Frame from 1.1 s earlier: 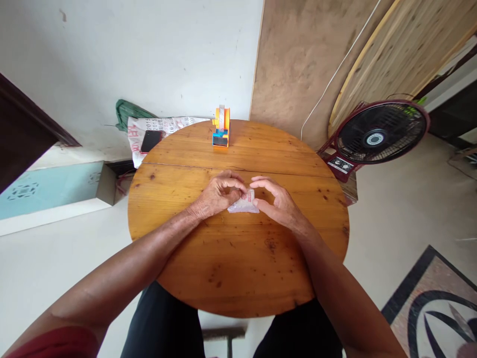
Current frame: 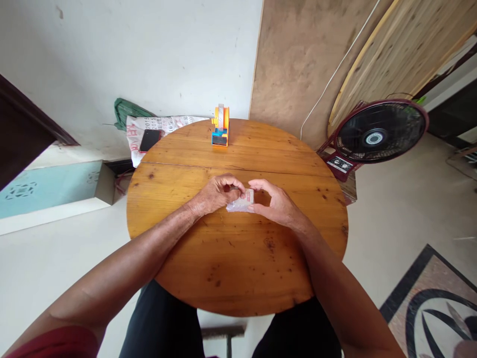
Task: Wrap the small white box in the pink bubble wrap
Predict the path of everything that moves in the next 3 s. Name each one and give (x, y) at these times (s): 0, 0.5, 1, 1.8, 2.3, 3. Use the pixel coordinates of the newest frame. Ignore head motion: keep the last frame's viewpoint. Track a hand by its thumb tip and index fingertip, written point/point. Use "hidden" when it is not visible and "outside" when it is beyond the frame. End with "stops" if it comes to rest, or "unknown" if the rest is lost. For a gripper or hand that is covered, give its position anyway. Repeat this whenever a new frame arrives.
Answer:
left hand: (245, 193)/(245, 195) (240, 188)/(240, 182) (238, 183)/(236, 180) (242, 191)/(242, 186) stops
right hand: (251, 207)/(248, 184) (247, 209)/(241, 195) (248, 211)/(244, 180) (243, 210)/(240, 185) (270, 184)/(268, 168) (246, 210)/(244, 181)

